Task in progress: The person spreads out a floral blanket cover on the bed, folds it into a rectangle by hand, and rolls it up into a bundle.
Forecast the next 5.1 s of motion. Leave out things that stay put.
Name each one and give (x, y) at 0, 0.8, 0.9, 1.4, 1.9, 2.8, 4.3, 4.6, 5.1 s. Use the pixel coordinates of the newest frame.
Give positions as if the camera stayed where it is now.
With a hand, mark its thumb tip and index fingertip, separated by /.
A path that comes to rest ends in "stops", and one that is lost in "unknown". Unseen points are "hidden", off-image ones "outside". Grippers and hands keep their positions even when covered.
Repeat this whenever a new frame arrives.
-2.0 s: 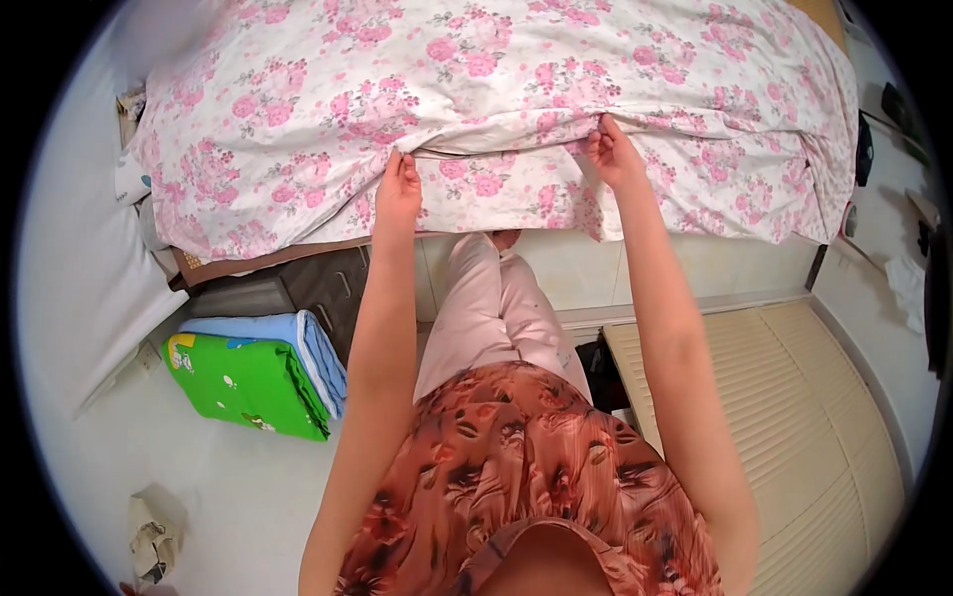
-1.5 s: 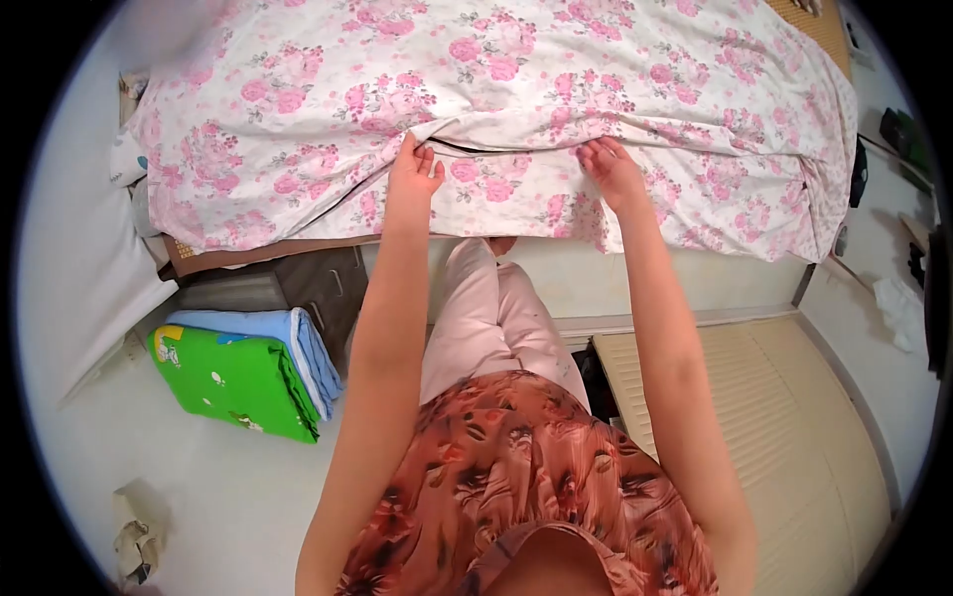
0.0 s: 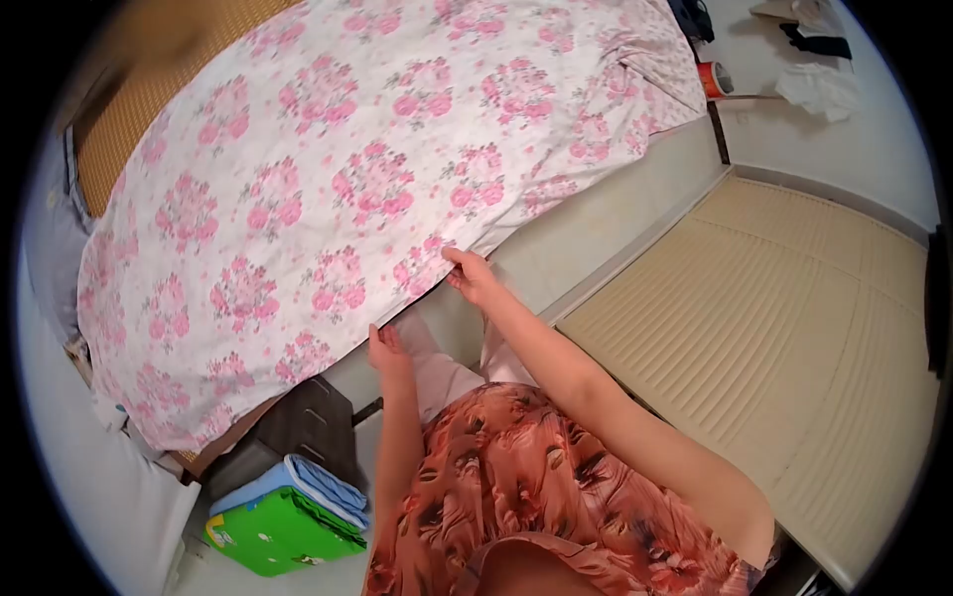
pink floral blanket cover: (357, 171) (474, 121) (468, 116) (498, 92) (561, 79) (586, 73) (635, 69) (638, 69) (717, 59)
left hand: (369, 325)/(374, 323) (499, 224)/(493, 217) (489, 229)/(484, 223) (537, 194)/(533, 194) (593, 151)/(585, 150) (604, 165)/(593, 169) (690, 123)/(681, 124) (692, 110)/(682, 116) (730, 102)/(721, 107)
right hand: (445, 251)/(445, 250) (551, 144)/(531, 145) (556, 146)/(544, 147) (591, 162)/(587, 162) (647, 74)/(637, 78) (685, 113)/(682, 112) (729, 92)/(717, 88) (733, 90)/(721, 84) (741, 90)/(733, 88)

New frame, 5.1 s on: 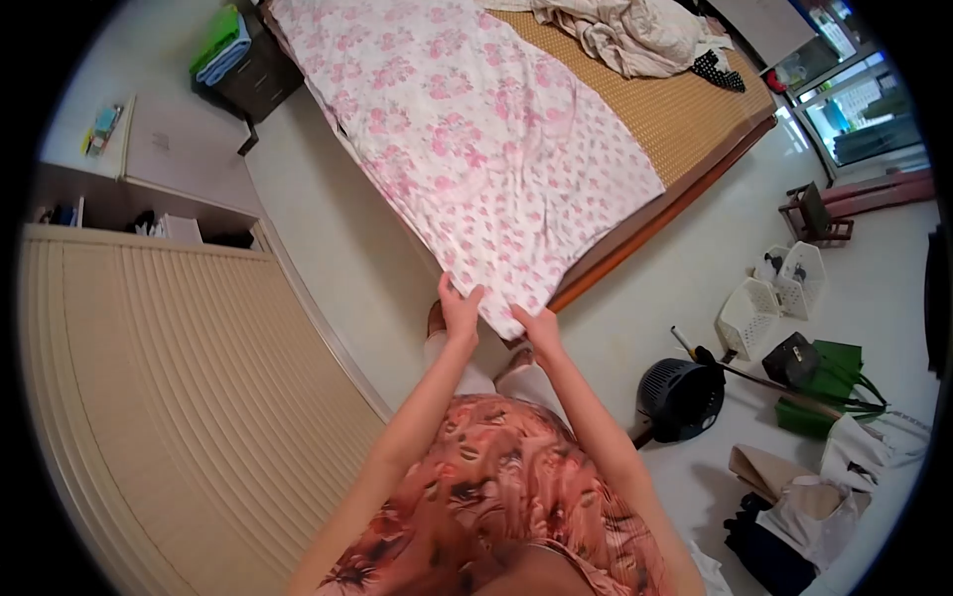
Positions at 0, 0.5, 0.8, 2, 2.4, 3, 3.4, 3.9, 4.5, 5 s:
pink floral blanket cover: (469, 127) (468, 141) (443, 118) (496, 119) (504, 128) (540, 127) (554, 129) (557, 143) (519, 152) (512, 144)
left hand: (473, 280)/(458, 271) (474, 284)/(479, 278) (487, 276)/(493, 270) (496, 301)/(499, 287) (518, 291)/(525, 284) (528, 287)/(526, 275) (558, 308)/(548, 284) (493, 358)/(490, 338) (504, 385)/(507, 378) (497, 386)/(501, 382)
right hand: (513, 307)/(513, 303) (513, 305)/(529, 285) (518, 300)/(497, 272) (587, 206)/(568, 196) (547, 294)/(531, 278) (582, 250)/(583, 230) (631, 229)/(634, 220) (662, 221)/(661, 216) (735, 217)/(728, 211) (738, 222)/(729, 221)

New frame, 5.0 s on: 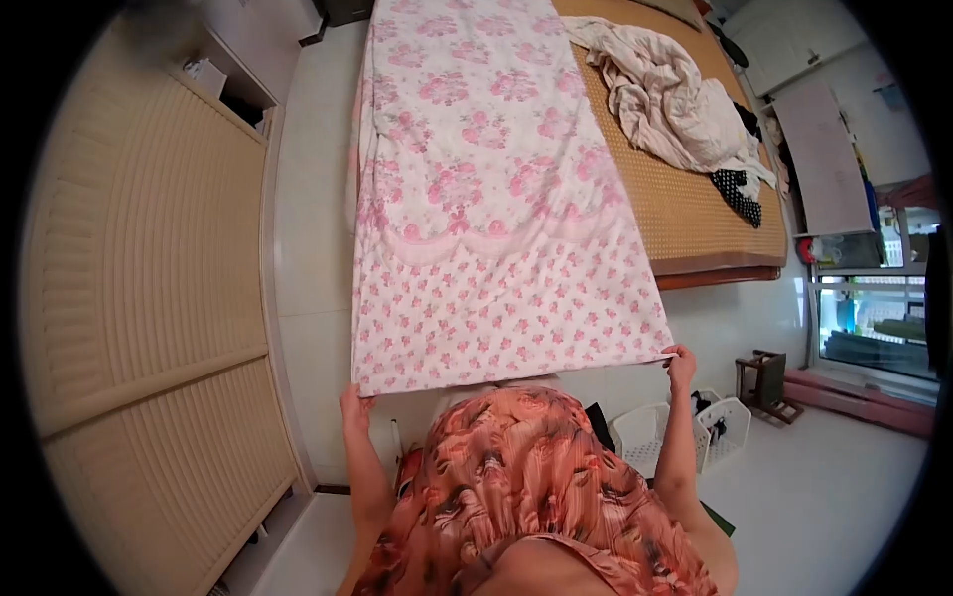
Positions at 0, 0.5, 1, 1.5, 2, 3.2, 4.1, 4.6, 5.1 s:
pink floral blanket cover: (491, 171) (481, 130) (479, 95) (475, 108) (477, 121) (486, 144) (515, 117) stops
left hand: (355, 382)/(362, 381) (312, 267)/(323, 265) (332, 125)/(337, 126) (449, 201)/(451, 177) (407, 224)/(418, 199) (437, 191)/(442, 170) (314, 323)/(314, 311) (279, 233)/(285, 223) (294, 113)/(302, 111)
right hand: (675, 357)/(666, 351) (682, 223)/(673, 223) (627, 104)/(622, 98) (560, 191)/(548, 164) (590, 200)/(574, 186) (566, 165)/(562, 149) (326, 322)/(326, 301) (390, 191)/(411, 181) (377, 115)/(391, 117)

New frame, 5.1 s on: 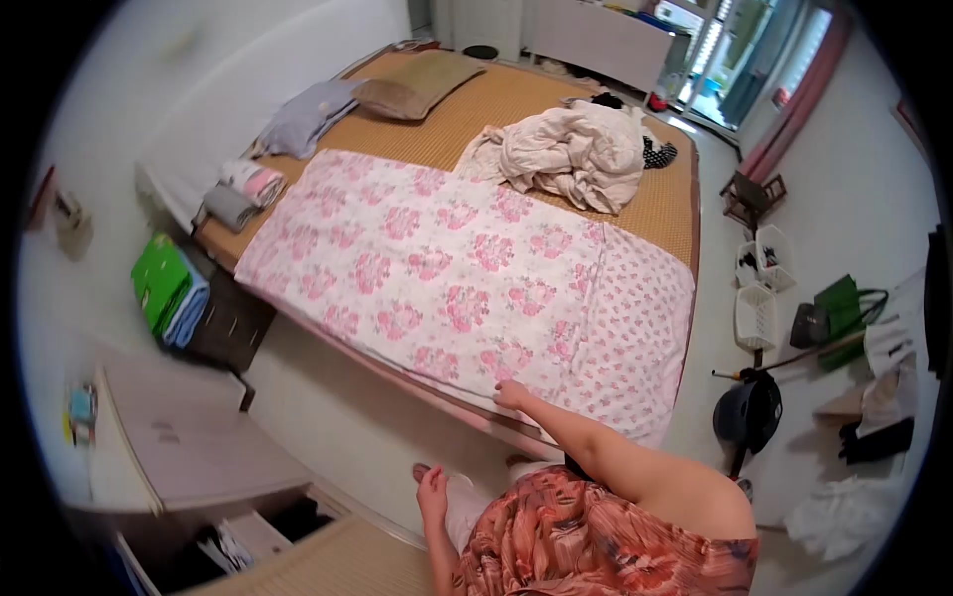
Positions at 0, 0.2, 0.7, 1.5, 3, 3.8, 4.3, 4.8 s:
pink floral blanket cover: (469, 283) (469, 283) (469, 283) (469, 283) (340, 199) (323, 214) (351, 233) (466, 302)
left hand: (441, 477)/(438, 468) (387, 446)/(388, 439) (310, 338)/(313, 333) (277, 255)/(278, 244) (323, 167)/(327, 161) (252, 254)/(254, 249) (300, 196)/(306, 210) (355, 229)/(364, 233)
right hand: (494, 400)/(495, 389) (479, 390)/(484, 384) (422, 351)/(425, 352) (344, 245)/(358, 233) (362, 223)/(369, 194) (254, 247)/(267, 250) (258, 270)/(260, 256) (361, 355)/(368, 338)

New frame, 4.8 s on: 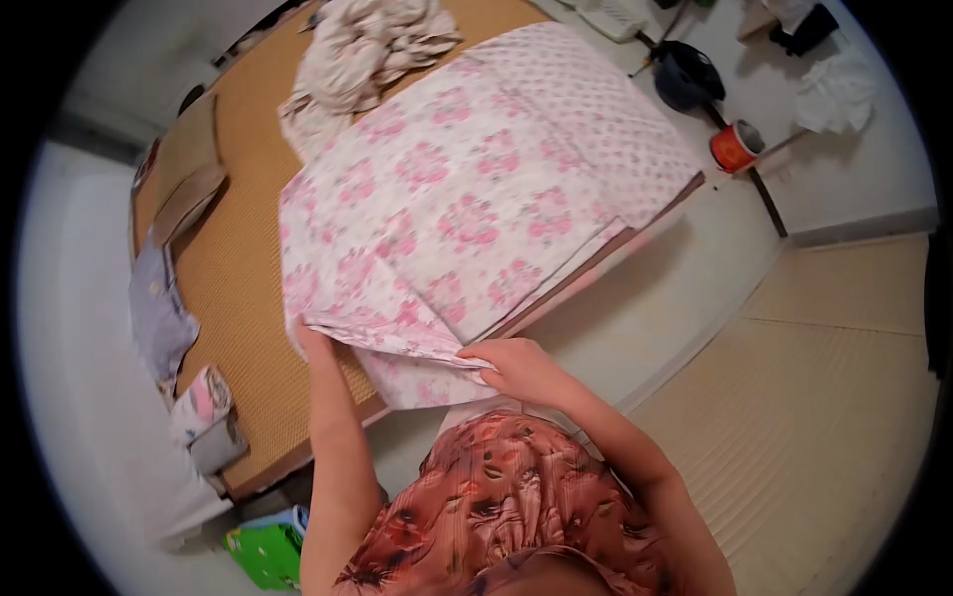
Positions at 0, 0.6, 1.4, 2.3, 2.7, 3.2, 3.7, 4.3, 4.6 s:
pink floral blanket cover: (469, 216) (595, 114) (593, 118) (562, 165) (550, 162) (558, 134) (574, 101) (540, 153) (530, 165)
left hand: (301, 306)/(309, 297) (564, 9)/outside (673, 184)/(666, 169) (522, 290)/(503, 299) (489, 305)/(475, 314) (532, 226)/(514, 224) (667, 117)/(651, 118) (680, 114)/(660, 95) (646, 146)/(623, 141)
right hand: (487, 369)/(468, 350) (708, 162)/(702, 154) (688, 168)/(691, 159) (699, 138)/(698, 128) (696, 130)/(695, 125) (687, 126)/(683, 120) (680, 112)/(670, 112) (600, 67)/(600, 70) (538, 60)/(534, 58)

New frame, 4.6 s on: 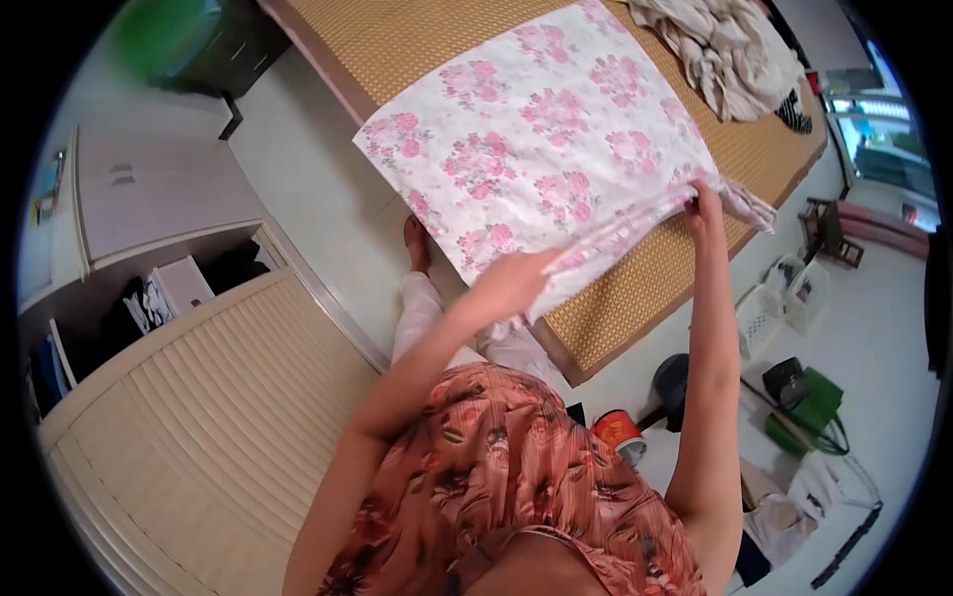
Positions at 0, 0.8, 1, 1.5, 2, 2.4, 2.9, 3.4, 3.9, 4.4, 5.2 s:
pink floral blanket cover: (543, 156) (502, 114) (512, 114) (531, 98) (394, 83) outside hidden outside outside outside outside
left hand: (551, 281)/(560, 252) (385, 130)/(378, 123) (387, 122)/(381, 112) (391, 79)/(404, 82) outside unknown
right hand: (688, 181)/(691, 179) (520, 221)/(524, 225) (509, 246)/(517, 250) (566, 221)/(574, 216) (635, 228)/(639, 211) outside unknown

